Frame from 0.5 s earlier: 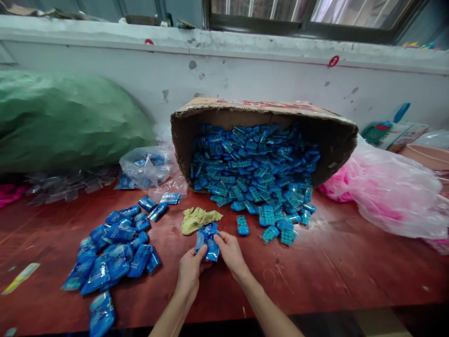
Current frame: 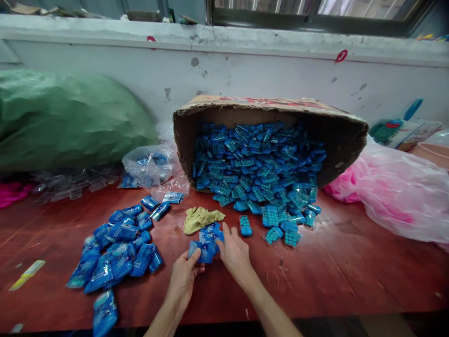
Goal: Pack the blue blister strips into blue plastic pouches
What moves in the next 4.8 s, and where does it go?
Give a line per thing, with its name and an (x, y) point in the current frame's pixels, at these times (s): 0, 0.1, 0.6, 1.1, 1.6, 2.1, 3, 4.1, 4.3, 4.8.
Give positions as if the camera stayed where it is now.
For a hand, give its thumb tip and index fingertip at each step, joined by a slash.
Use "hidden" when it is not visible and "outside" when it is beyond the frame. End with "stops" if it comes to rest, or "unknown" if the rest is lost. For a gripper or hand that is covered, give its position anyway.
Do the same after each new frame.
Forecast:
blue plastic pouch: (201, 252) (202, 249) (212, 243) (212, 247) (210, 246) (210, 247) (212, 248) (216, 251) (219, 256) (223, 258)
blue blister strip: (246, 226) (246, 226) (246, 226) (245, 223) (241, 237) (236, 246) (228, 255) (224, 261) (225, 263) hidden
left hand: (203, 249)/(201, 251) (206, 246)/(204, 249) (216, 241)/(216, 244) (210, 246)/(209, 254) (209, 247)/(207, 256) (205, 246)/(207, 256) (209, 243)/(209, 251) (216, 244)/(215, 248) (217, 252)/(219, 249) (223, 261)/(228, 253)
right hand: (220, 240)/(222, 225) (221, 237)/(223, 224) (220, 239)/(219, 250) (240, 225)/(243, 220) (243, 229)/(241, 227) (236, 250)/(235, 235) (231, 265)/(223, 249) (227, 268)/(218, 251) (223, 278)/(226, 242) (227, 282)/(223, 247)

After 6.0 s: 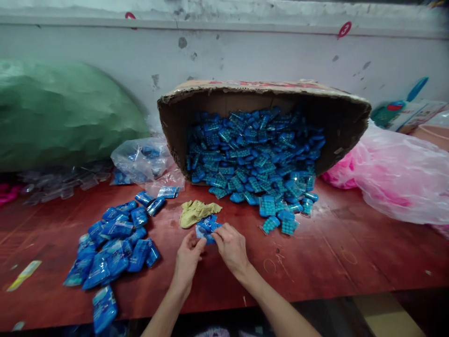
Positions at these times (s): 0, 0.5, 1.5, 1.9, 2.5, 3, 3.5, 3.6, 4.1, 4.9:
blue plastic pouch: (206, 232) (208, 238) (208, 237) (205, 240) (204, 242) (203, 241) (204, 243) (203, 243) (202, 245) (198, 247)
blue blister strip: hidden hidden hidden hidden (251, 200) (241, 210) (218, 248) (219, 246) (218, 251) (217, 252)
left hand: (206, 239)/(199, 233) (206, 240)/(205, 244) (210, 238)/(209, 245) (204, 244)/(205, 251) (203, 248)/(203, 252) (198, 243)/(200, 251) (198, 245)/(199, 251) (199, 244)/(199, 251) (196, 244)/(198, 251) (197, 243)/(196, 244)
right hand: (213, 235)/(213, 239) (211, 237)/(211, 241) (218, 229)/(219, 244) (233, 210)/(231, 207) (247, 207)/(247, 203) (241, 215)/(239, 205) (225, 257)/(216, 244) (225, 256)/(216, 242) (225, 260)/(216, 252) (224, 263)/(213, 257)

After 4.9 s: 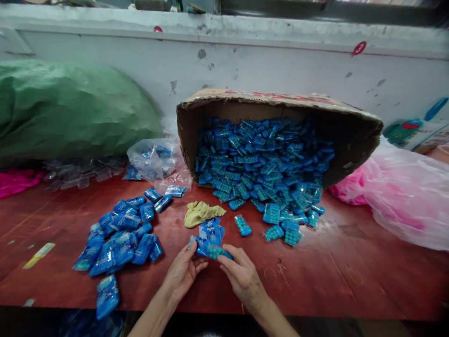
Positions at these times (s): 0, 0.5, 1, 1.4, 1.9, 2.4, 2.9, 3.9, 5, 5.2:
blue plastic pouch: (201, 246) (201, 246) (205, 247) (209, 250) (214, 257) (214, 260) (214, 259) hidden hidden hidden
blue blister strip: (220, 253) (220, 252) (218, 256) (217, 257) (217, 267) hidden hidden hidden hidden hidden
left hand: (200, 242)/(199, 244) (200, 242)/(198, 242) (206, 244)/(207, 243) (209, 245)/(212, 242) (211, 251)/(217, 245) (216, 252)/(220, 250) (217, 259)/(222, 254) (167, 220)/(170, 212) (208, 241)/(209, 242) (208, 240)/(210, 243)
right hand: (226, 265)/(216, 257) (225, 264)/(219, 257) (220, 266)/(214, 253) (221, 261)/(218, 249) (214, 281)/(219, 237) (216, 279)/(217, 241) (220, 278)/(219, 240) (208, 214)/(213, 205) (215, 243)/(209, 237) (213, 241)/(211, 235)

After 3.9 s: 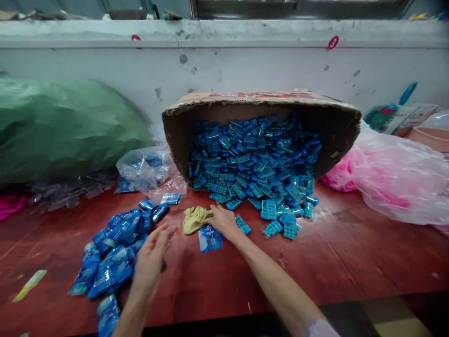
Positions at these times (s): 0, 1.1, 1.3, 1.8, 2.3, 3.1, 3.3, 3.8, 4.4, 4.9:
blue plastic pouch: (209, 241) (207, 240) (208, 244) (212, 248) (212, 246) (209, 244) (211, 246) (212, 250) (213, 253) (216, 263)
blue blister strip: (243, 225) (243, 225) (243, 225) (243, 225) (242, 224) (230, 252) (230, 254) (232, 259) (229, 260) (225, 277)
left hand: (164, 230)/(167, 222) (209, 246)/(210, 247) (209, 246)/(211, 248) (214, 244)/(214, 248) (213, 245)/(213, 252) (206, 246)/(207, 256) (208, 247)/(209, 257) (208, 245)/(210, 253) (216, 250)/(217, 252) (215, 259)/(221, 250)
right hand: (206, 219)/(211, 209) (215, 248)/(209, 242) (214, 246)/(211, 240) (219, 244)/(220, 253) (229, 231)/(230, 234) (230, 252)/(226, 244) (231, 256)/(224, 248) (230, 262)/(223, 253) (226, 262)/(225, 257) (224, 293)/(221, 245)

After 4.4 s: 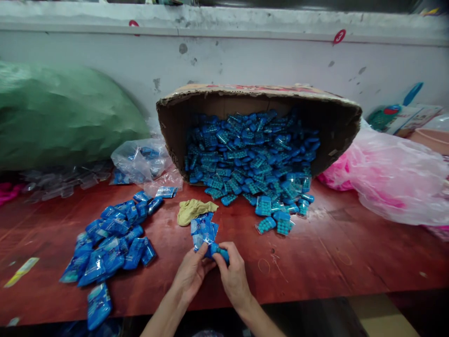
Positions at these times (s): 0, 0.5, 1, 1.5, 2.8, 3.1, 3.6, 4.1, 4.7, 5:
blue plastic pouch: (206, 245) (208, 255) (213, 259) (212, 255) (215, 253) (214, 250) (214, 255) (215, 259) stops
blue blister strip: (220, 253) (215, 269) hidden hidden hidden hidden hidden hidden hidden hidden
left hand: (208, 243)/(209, 244) (207, 251)/(213, 243) (216, 253)/(219, 252) (218, 257)/(218, 254) (209, 248)/(213, 256) (209, 243)/(212, 248) (208, 243)/(211, 248) (212, 248)/(216, 249) (215, 250)/(217, 252) (214, 253)/(215, 253)
right hand: (218, 255)/(217, 250) (213, 284)/(213, 238) (218, 275)/(213, 244) (220, 265)/(216, 243) (222, 253)/(220, 245) (219, 256)/(217, 243) (216, 261)/(215, 245) (214, 275)/(217, 250) (223, 266)/(221, 255) (226, 261)/(225, 254)

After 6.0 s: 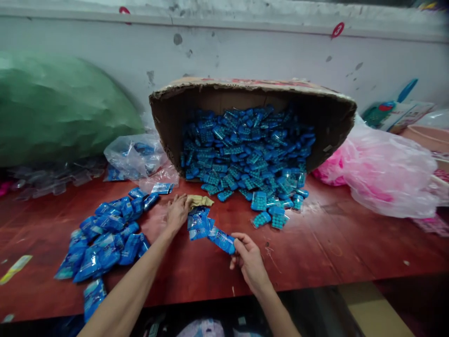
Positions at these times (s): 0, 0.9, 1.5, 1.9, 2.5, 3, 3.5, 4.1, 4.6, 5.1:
blue plastic pouch: (222, 241) (212, 257) (204, 266) (203, 261) (200, 265) (199, 271) (199, 264) (204, 264) (200, 262) (200, 261)
left hand: (190, 199)/(190, 197) (209, 249)/(213, 246) (205, 260)/(209, 261) (205, 262)/(210, 260) (204, 261)/(208, 268) (191, 251)/(196, 253) (200, 255)/(202, 259) (199, 252)/(207, 253) (193, 247)/(196, 244) (200, 255)/(202, 258)
right hand: (235, 238)/(233, 236) (218, 265)/(221, 248) (212, 275)/(208, 259) (216, 263)/(213, 250) (209, 270)/(206, 261) (201, 283)/(202, 263) (205, 281)/(203, 266) (207, 273)/(210, 258) (202, 276)/(202, 260) (205, 281)/(207, 260)

